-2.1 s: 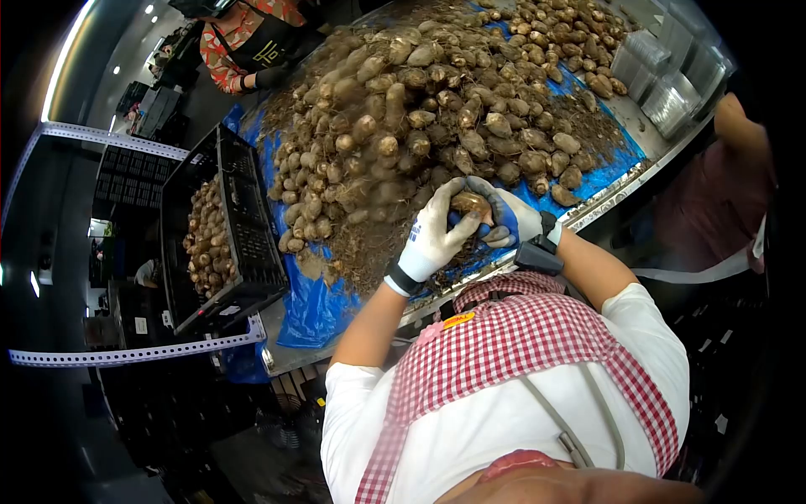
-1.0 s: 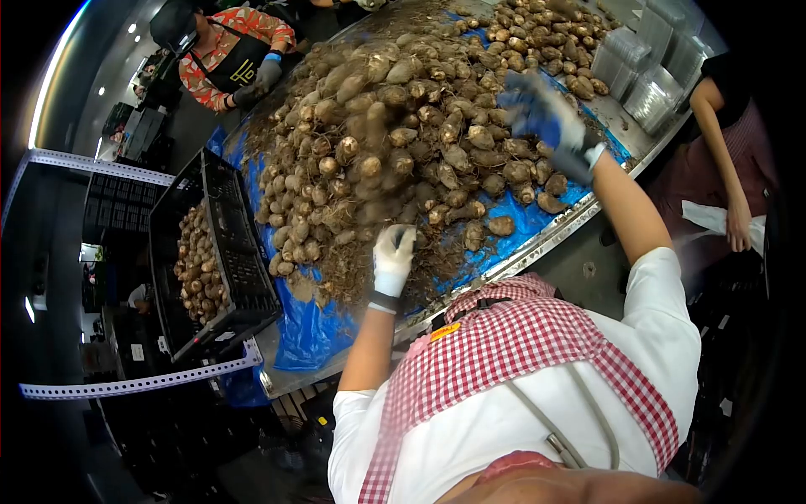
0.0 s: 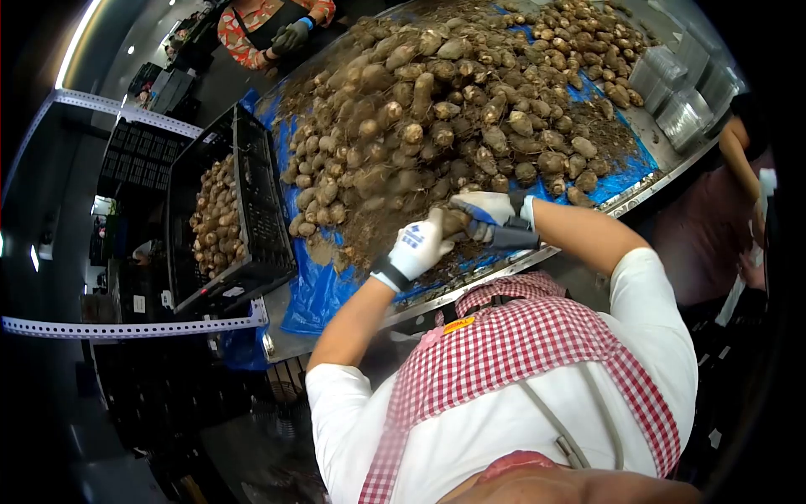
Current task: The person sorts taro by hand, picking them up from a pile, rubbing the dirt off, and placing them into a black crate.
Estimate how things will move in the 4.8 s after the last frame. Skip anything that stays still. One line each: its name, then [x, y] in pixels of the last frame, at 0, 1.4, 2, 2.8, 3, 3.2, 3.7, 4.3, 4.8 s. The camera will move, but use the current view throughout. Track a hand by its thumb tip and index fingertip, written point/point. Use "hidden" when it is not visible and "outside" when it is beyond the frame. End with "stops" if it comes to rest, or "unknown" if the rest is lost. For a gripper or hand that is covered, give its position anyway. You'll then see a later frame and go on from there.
taro root: [452, 222] [438, 226] [438, 237] [420, 227] [420, 223] [423, 223] [434, 208] [449, 220] [451, 221]
left hand: [444, 240]/[438, 221] [415, 209]/[428, 215] [413, 214]/[417, 221] [401, 212]/[409, 212] [390, 214]/[396, 208] [394, 218]/[401, 211] [419, 199]/[418, 198] [430, 201]/[431, 204] [432, 218]/[431, 206]
right hand: [453, 210]/[455, 219] [438, 245]/[426, 212] [427, 218]/[424, 211] [416, 221]/[417, 211] [441, 208]/[445, 204] [443, 209]/[430, 199] [440, 189]/[436, 201] [444, 237]/[442, 217] [462, 218]/[458, 210]

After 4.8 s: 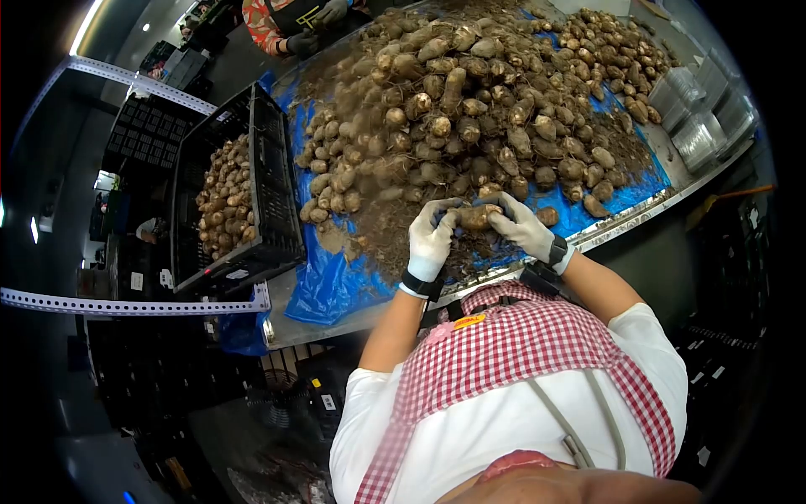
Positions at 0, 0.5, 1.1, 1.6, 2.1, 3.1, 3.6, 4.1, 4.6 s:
taro root: [476, 217] [486, 212] [568, 90] hidden hidden hidden hidden hidden hidden
taro root: hidden hidden [522, 222] hidden hidden [434, 192] [448, 210] [430, 216] [450, 221]
left hand: [457, 213]/[456, 201] [456, 209]/[460, 213] [457, 205]/[461, 203] [445, 210]/[435, 190] [445, 197]/[449, 198] [409, 177]/[421, 180] [430, 193]/[446, 200] [416, 204]/[433, 207] [431, 196]/[463, 204]
right hand: [487, 215]/[481, 207] [499, 230]/[492, 199] [584, 97]/[566, 96] [515, 233]/[520, 214] [462, 216]/[464, 210] [450, 195]/[445, 198] [445, 229]/[458, 212] [472, 234]/[482, 230] [456, 236]/[466, 241]

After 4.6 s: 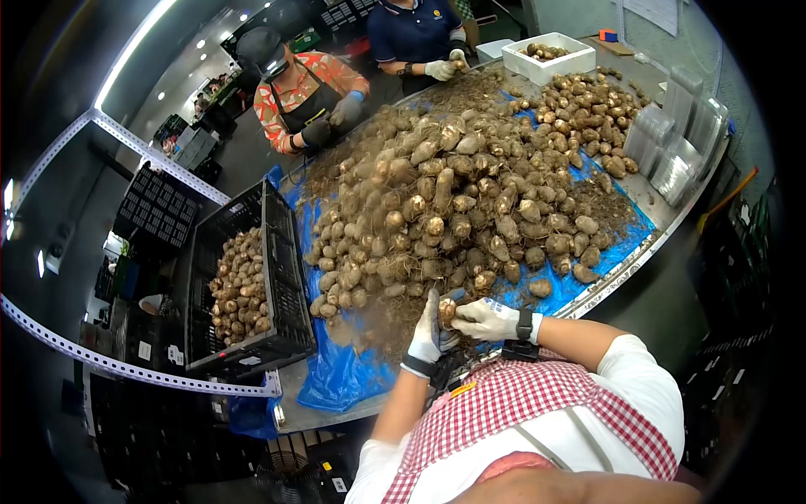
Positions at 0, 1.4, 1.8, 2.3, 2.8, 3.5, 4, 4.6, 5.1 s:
left hand: [430, 290]/[459, 294] [443, 299]/[445, 303] [437, 308]/[437, 304] [459, 314]/[439, 296] [418, 311]/[442, 297] [421, 313]/[446, 300] [459, 328]/[444, 299] [450, 321]/[446, 298] [461, 329]/[447, 293]
right hand: [454, 324]/[464, 327] [452, 328]/[455, 300] [465, 317]/[463, 290] [453, 308]/[458, 301] [460, 287]/[461, 272] [453, 304]/[448, 284] [456, 284]/[468, 285] [465, 275]/[472, 278] [474, 287]/[475, 294]

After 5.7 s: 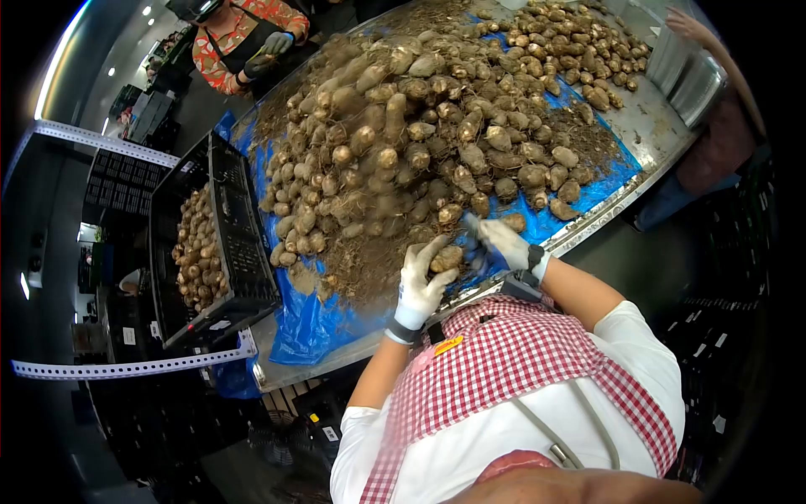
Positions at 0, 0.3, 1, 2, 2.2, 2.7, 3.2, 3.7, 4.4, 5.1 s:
taro root: [446, 258] [519, 165] hidden hidden hidden hidden hidden hidden hidden hidden
taro root: hidden hidden [464, 221] [437, 235] [435, 239] [460, 253] [460, 244] [460, 240] [460, 245] [457, 234]
left hand: [455, 272]/[441, 237] [470, 243]/[437, 211] [444, 214]/[469, 218] [415, 233]/[434, 227] [412, 243]/[427, 235] [441, 234]/[441, 242] [451, 236]/[446, 235] [449, 246]/[441, 237] [441, 237]/[436, 240] [420, 242]/[416, 239]
right hand: [473, 221]/[466, 241] [523, 164]/[508, 168] [471, 231]/[470, 222] [442, 229]/[435, 221] [452, 240]/[448, 226] [460, 269]/[457, 249] [461, 262]/[454, 240] [462, 257]/[452, 229] [464, 262]/[453, 231] [462, 246]/[453, 217]

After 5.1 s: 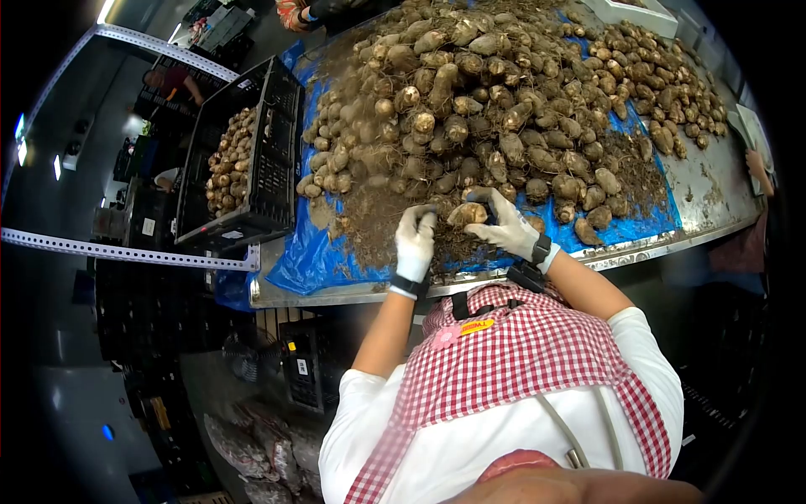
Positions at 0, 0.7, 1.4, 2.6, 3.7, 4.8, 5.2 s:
taro root: [467, 215] [463, 224] [444, 207] [450, 214] [462, 227] hidden hidden
left hand: [432, 211]/[430, 207] [453, 209]/[456, 195] [433, 212]/[437, 194] [450, 221]/[441, 200] [439, 203]/[446, 204] [475, 194]/[486, 200] [444, 185]/[452, 192]
right hand: [466, 229]/[470, 198] [458, 207]/[462, 208] [461, 210]/[463, 200] [459, 215]/[455, 197] [458, 243]/[458, 214] [492, 211]/[495, 208] [455, 199]/[459, 194]

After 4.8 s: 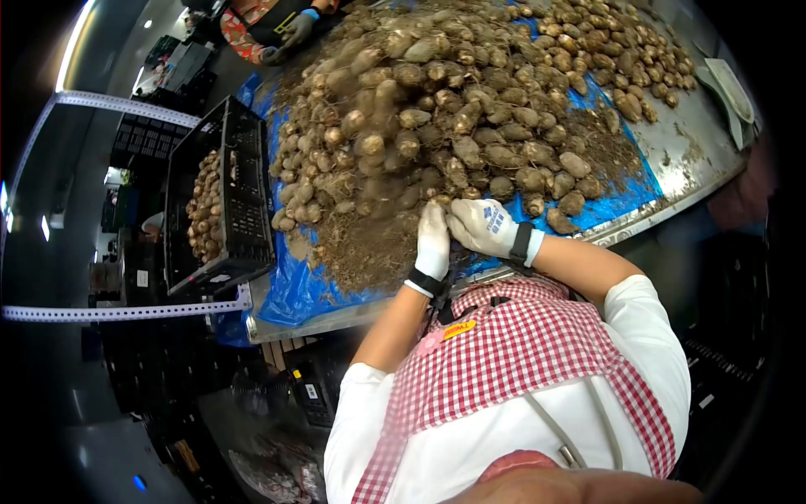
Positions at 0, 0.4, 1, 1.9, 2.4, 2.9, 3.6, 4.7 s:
taro root: hidden hidden [409, 226] [401, 250] [420, 242] [409, 231] [417, 227] [215, 199]
left hand: [436, 206]/[448, 210] [401, 205]/[411, 209] [390, 217]/[413, 221] [388, 232]/[414, 241] [396, 216]/[425, 218] [396, 212]/[424, 221] [392, 215]/[419, 223] [216, 215]/[233, 199]
right hand: [452, 223]/[456, 218] [416, 215]/[420, 209] [407, 200]/[406, 200] [412, 238]/[403, 217] [417, 238]/[410, 226] [418, 231]/[405, 210] [414, 223]/[411, 207] [457, 214]/[457, 201]

